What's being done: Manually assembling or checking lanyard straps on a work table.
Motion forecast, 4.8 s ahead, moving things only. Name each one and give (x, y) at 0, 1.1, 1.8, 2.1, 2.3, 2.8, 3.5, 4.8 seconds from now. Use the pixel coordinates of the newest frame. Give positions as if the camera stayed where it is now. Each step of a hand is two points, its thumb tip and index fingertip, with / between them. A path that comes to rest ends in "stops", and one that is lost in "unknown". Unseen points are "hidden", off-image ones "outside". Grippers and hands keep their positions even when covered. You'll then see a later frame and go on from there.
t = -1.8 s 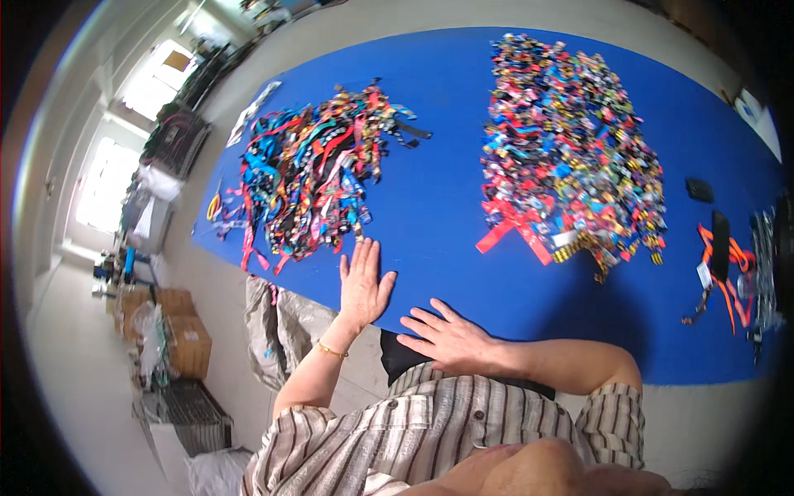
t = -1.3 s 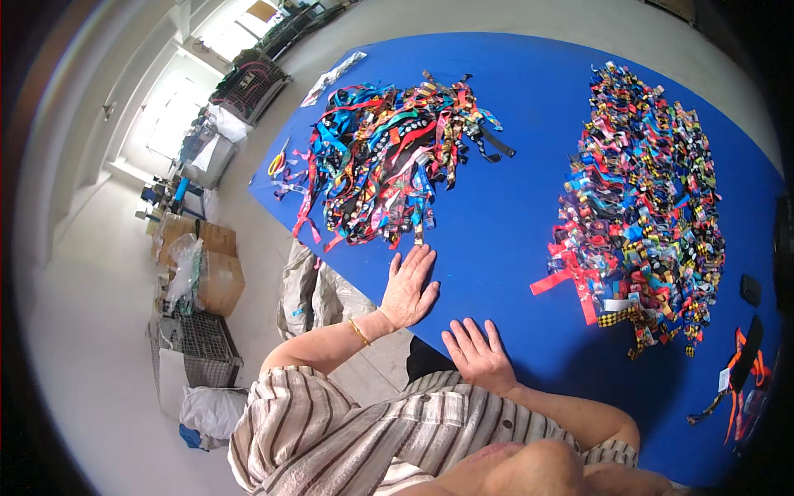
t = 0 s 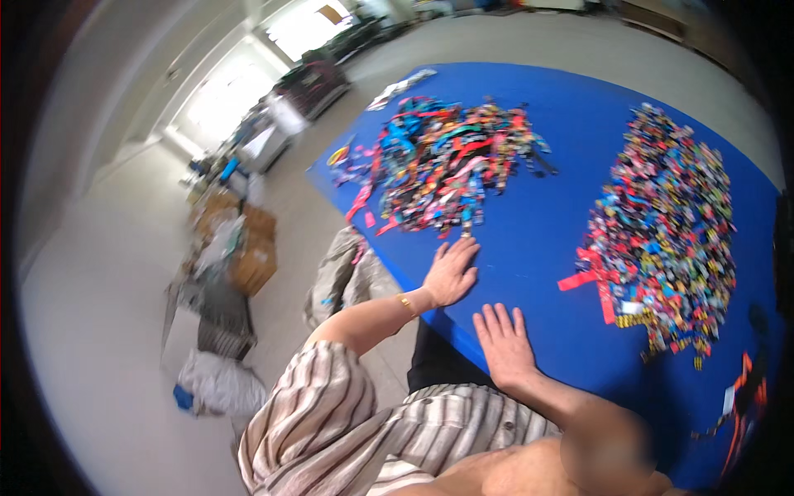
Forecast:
left hand: (473, 272)/(475, 246) (463, 272)/(466, 247) (464, 318)/(472, 302) (459, 340)/(463, 315) (447, 343)/(450, 321) (451, 365)/(459, 357) (451, 379)/(459, 373) (475, 401)/(481, 400)
right hand: (488, 343)/(480, 314) (479, 352)/(474, 316) (472, 345)/(470, 318) (470, 343)/(468, 317) (466, 343)/(461, 315) (456, 347)/(461, 308) (461, 352)/(461, 313) (444, 352)/(450, 325)

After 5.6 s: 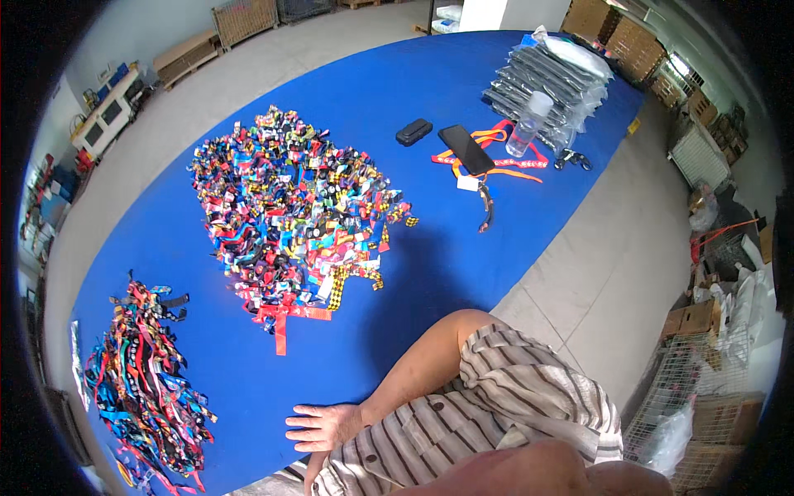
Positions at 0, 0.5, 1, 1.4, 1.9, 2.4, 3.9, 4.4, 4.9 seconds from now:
left hand: (371, 410)/(372, 404) (339, 449)/(342, 449) (259, 410)/(265, 424) (261, 410)/(269, 427) (263, 412)/(270, 428) (266, 391)/(271, 404) (250, 311)/(256, 334) (252, 311)/(257, 331) (250, 320)/(252, 342)
right hand: (313, 448)/(298, 445) (333, 447)/(295, 443) (329, 441)/(291, 438) (334, 439)/(295, 439) (329, 447)/(299, 441) (328, 443)/(307, 436) (309, 426)/(301, 427) (307, 423)/(301, 425) (300, 432)/(300, 429)

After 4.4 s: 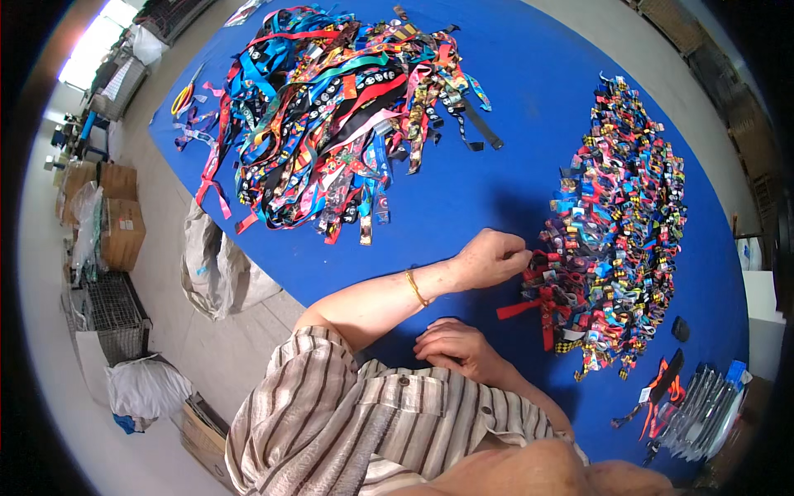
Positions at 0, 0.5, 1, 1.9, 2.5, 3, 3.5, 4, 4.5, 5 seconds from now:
small black case: (680, 329) (680, 329) (680, 329) (680, 329) (680, 329) (680, 329) (676, 322) (669, 332) (653, 349) (655, 346)
left hand: (530, 254)/(507, 262) (516, 250)/(492, 260) (509, 244)/(487, 254) (512, 222)/(487, 236) (511, 226)/(487, 240) (512, 230)/(488, 244) (507, 229)/(484, 243) (509, 231)/(486, 244) (516, 238)/(491, 248) (518, 240)/(492, 248)
right hand: (429, 358)/(425, 353) (419, 358)/(421, 354) (412, 355)/(415, 355) (411, 346)/(410, 347) (574, 342)/(575, 330) (676, 348)/(681, 340) (675, 331)/(684, 314) (667, 337)/(672, 322) (655, 351)/(660, 336) (646, 343)/(656, 332)

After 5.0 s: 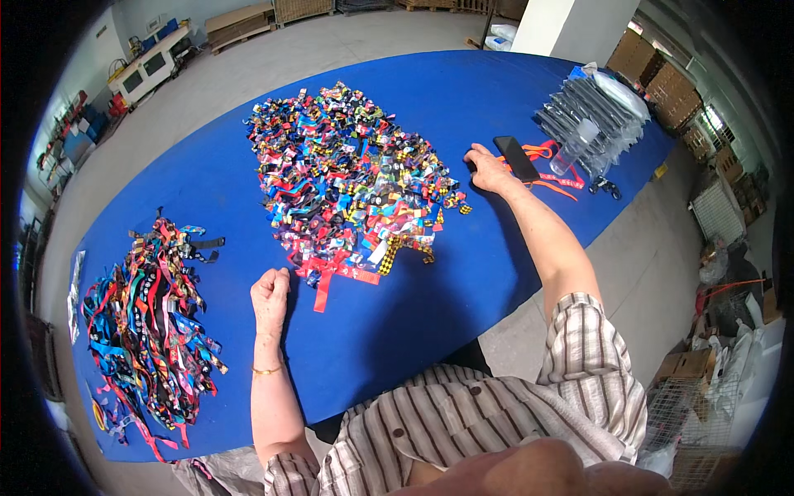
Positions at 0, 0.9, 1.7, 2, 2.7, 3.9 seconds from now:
small black case: (480, 166) (457, 167) (381, 334) (395, 328) (400, 319) (411, 340)
left hand: (284, 270)/(280, 293) (280, 269)/(278, 293) (389, 343)/(390, 319) (398, 338)/(392, 314) (396, 342)/(393, 304) (405, 357)/(410, 325)
right hand: (472, 175)/(467, 162) (463, 179)/(462, 154) (405, 349)/(388, 330) (445, 236)/(445, 223) (505, 165)/(526, 158) (503, 165)/(527, 165)

